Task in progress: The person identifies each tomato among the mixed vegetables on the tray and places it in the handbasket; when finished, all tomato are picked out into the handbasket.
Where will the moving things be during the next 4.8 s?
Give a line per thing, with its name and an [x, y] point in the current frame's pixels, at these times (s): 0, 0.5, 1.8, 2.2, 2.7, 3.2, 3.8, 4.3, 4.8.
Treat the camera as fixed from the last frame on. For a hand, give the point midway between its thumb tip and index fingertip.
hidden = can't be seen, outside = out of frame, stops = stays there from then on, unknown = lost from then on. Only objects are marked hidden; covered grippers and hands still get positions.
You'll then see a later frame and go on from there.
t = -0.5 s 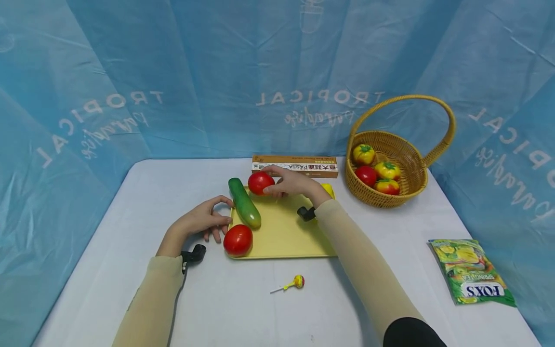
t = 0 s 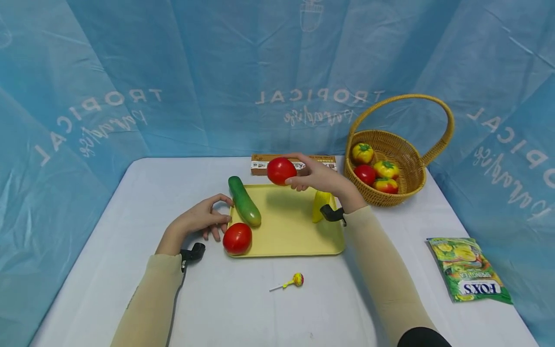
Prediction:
red tomato: [281, 171] [329, 159] [363, 159] stops
right hand: [279, 168] [327, 158] [371, 157] [371, 155] [330, 158] [260, 209] [237, 231] [234, 235] [233, 236]

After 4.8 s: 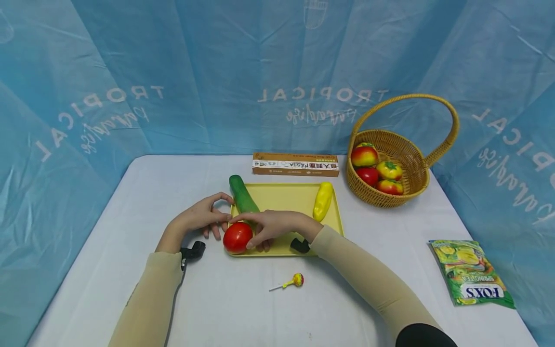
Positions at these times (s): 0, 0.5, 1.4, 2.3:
red tomato: [238, 237] [239, 238] [283, 191] [364, 150]
right hand: [234, 235] [235, 236] [282, 188] [359, 149]

